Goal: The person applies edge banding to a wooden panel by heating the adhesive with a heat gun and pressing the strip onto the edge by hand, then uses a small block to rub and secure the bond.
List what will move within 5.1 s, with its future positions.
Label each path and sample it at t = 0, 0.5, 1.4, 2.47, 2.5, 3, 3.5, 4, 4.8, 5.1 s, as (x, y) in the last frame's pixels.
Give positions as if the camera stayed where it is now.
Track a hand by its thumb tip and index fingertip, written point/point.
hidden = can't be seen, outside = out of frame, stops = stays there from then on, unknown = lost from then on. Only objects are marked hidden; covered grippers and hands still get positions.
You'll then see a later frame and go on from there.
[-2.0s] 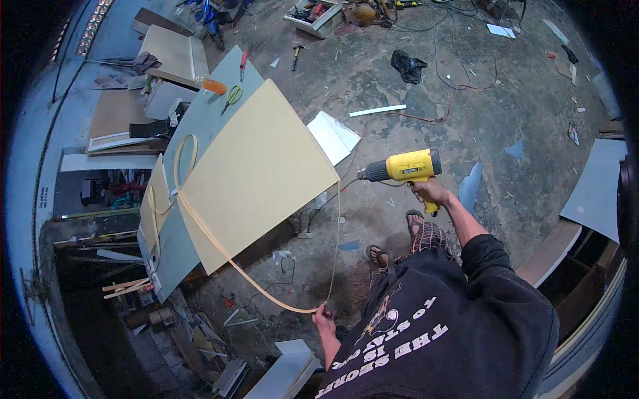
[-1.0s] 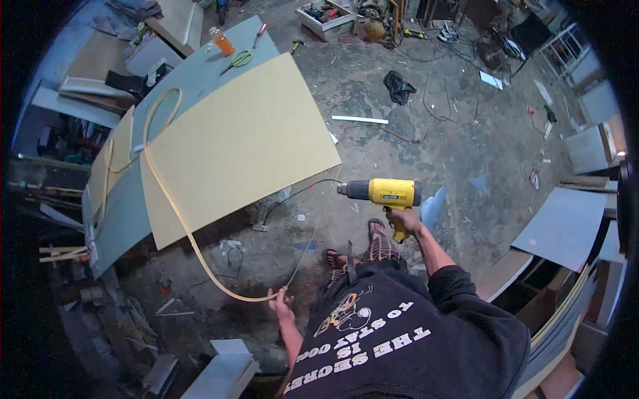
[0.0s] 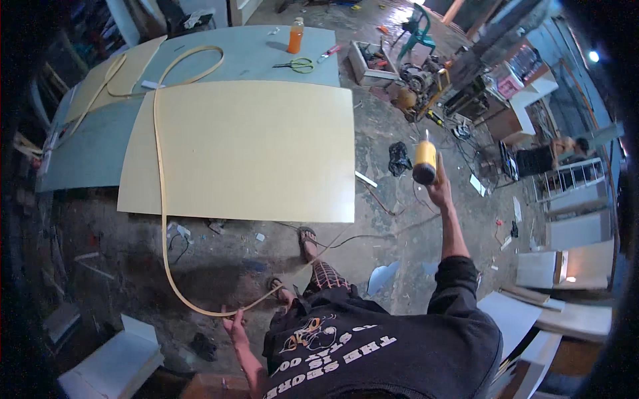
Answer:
yellow and black heat gun: (425, 161) (314, 76) hidden (306, 61) stops
long beige edge banding strip: (165, 244) (161, 256) (170, 258) (178, 230) (178, 229) (182, 222) (184, 218) (183, 219) (168, 232) (166, 227)
left hand: (240, 311)/(224, 305) (238, 329)/(225, 325) (249, 302)/(234, 296) (227, 272)/(218, 260) (225, 269)/(216, 257) (216, 251)/(209, 241) (213, 247)/(204, 235) (216, 247)/(205, 234) (216, 245)/(206, 233) (213, 239)/(204, 230)
right hand: (426, 179)/(439, 155) (332, 84)/(320, 62) (388, 206)/(390, 203) (354, 225)/(348, 224) (354, 225)/(348, 223) (354, 220)/(346, 220) (342, 222)/(333, 226) (324, 223)/(319, 234) (326, 245)/(322, 249) (342, 239)/(342, 232)

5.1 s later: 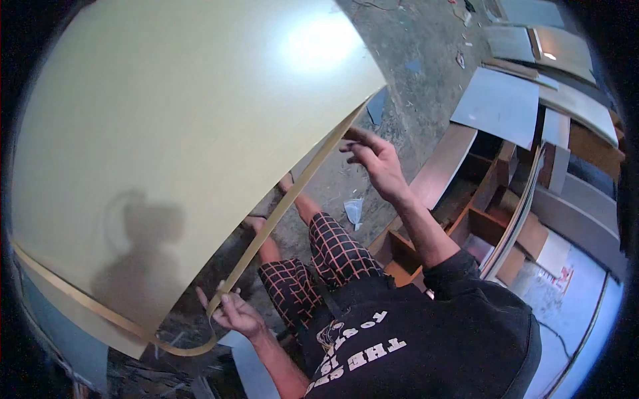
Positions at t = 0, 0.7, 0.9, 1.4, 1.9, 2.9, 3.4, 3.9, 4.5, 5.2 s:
long beige edge banding strip: (188, 351) (188, 346) (188, 347) (200, 349) (192, 354) (179, 350) (184, 349) (181, 347) (156, 337) (157, 336)
left hand: (221, 296)/(200, 289) (189, 289)/(188, 280) (185, 289)/(186, 279) (185, 299)/(186, 285) (183, 301)/(182, 290) (208, 286)/(180, 280) (223, 278)/(189, 271) (223, 286)/(201, 253) (203, 270)/(197, 243) (202, 270)/(201, 242)
right hand: (357, 145)/(346, 132) (348, 111)/(332, 105) (345, 111)/(329, 106) (347, 110)/(332, 108) (342, 117)/(328, 122) (251, 240)/(249, 238) (224, 251)/(224, 247) (238, 244)/(237, 229) (286, 215)/(273, 178) (257, 264)/(232, 252)

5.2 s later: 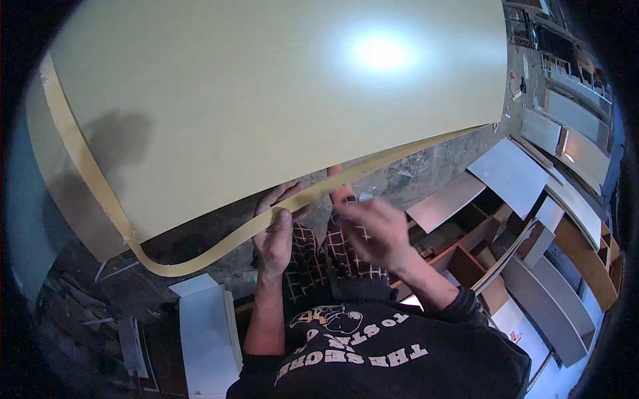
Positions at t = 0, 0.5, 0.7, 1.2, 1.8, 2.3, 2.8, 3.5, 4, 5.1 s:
long beige edge banding strip: (185, 268) (173, 247) (172, 250) (173, 249) (151, 291) (80, 298) (77, 298) (86, 321) (99, 310) (112, 304)
left hand: (281, 211)/(282, 184) (272, 211)/(267, 183) (274, 214)/(263, 185) (288, 217)/(282, 192) (93, 310)/(106, 299) unknown
right hand: (346, 222)/(340, 203) (345, 193)/(346, 188) (347, 197)/(351, 193) (343, 194)/(345, 174) (360, 191)/(354, 175) (363, 188)/(360, 173) (175, 271)/(147, 257) (100, 289)/(94, 282) (158, 328)/(150, 319) (188, 291)/(196, 273)

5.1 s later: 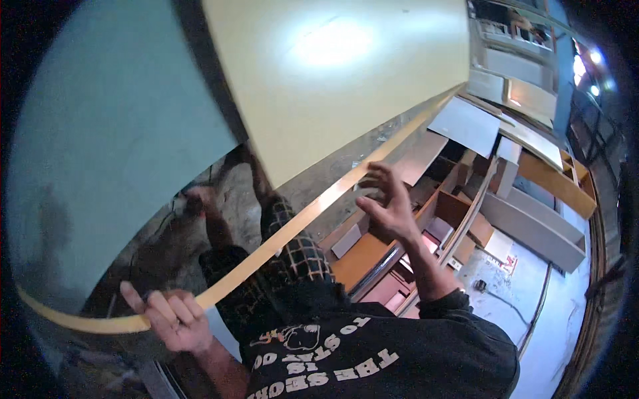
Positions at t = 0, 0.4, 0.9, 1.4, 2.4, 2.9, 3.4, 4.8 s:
long beige edge banding strip: (245, 269) (264, 260) (266, 252) (292, 254) (298, 262) (245, 294) (223, 300) (233, 291)
left hand: (148, 314)/(122, 275) (145, 314)/(119, 281) (107, 337)/(117, 332) unknown
right hand: (364, 190)/(373, 166) (418, 142)/(408, 134) (407, 141)/(395, 133) (388, 148)/(371, 136) (337, 163)/(328, 149) (278, 202)/(269, 186) (282, 201)/(269, 184) (283, 208)/(273, 190)

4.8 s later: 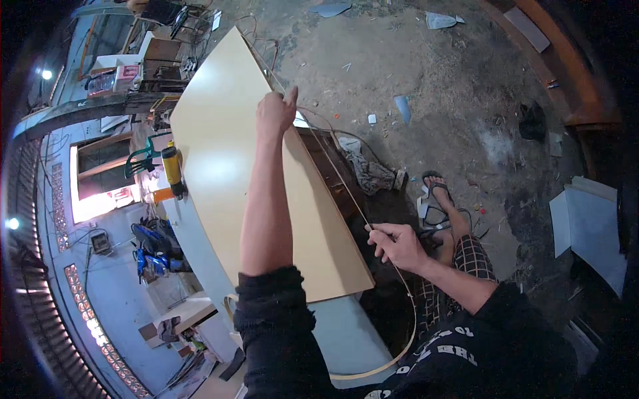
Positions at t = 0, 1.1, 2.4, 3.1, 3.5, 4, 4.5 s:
long beige edge banding strip: (413, 309) (408, 330) (394, 332) (393, 333) (398, 331) (400, 332) (397, 338)
left hand: (292, 93)/(282, 102) (360, 297)/(335, 254) (358, 290)/(335, 249) stops
right hand: (374, 234)/(367, 229) (372, 258)/(368, 247) (372, 281)/(373, 275) (374, 282)/(373, 275) (378, 281)/(377, 274) (377, 280)/(378, 273) (371, 282)/(372, 281)

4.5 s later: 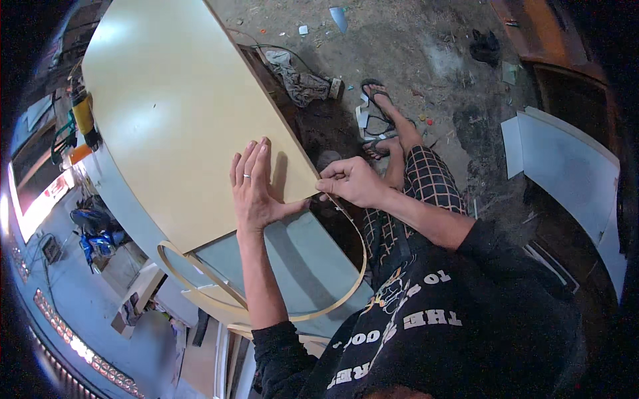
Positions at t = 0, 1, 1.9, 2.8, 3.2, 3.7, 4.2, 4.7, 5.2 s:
long beige edge banding strip: (364, 254) (360, 250) (358, 246) (326, 203) (346, 235) (222, 78) (224, 82) (211, 16) (203, 7)
left hand: (305, 197)/(265, 144) (308, 201)/(259, 146) (304, 193)/(261, 146) (206, 48)/(186, 39) (199, 56)/(186, 47) (154, 48)/(143, 46) (155, 54)/(145, 51) stops
right hand: (318, 185)/(320, 185) (278, 132)/(279, 132) (314, 186)/(310, 184) (227, 44)/(229, 46) (255, 82)/(252, 78) outside outside outside outside

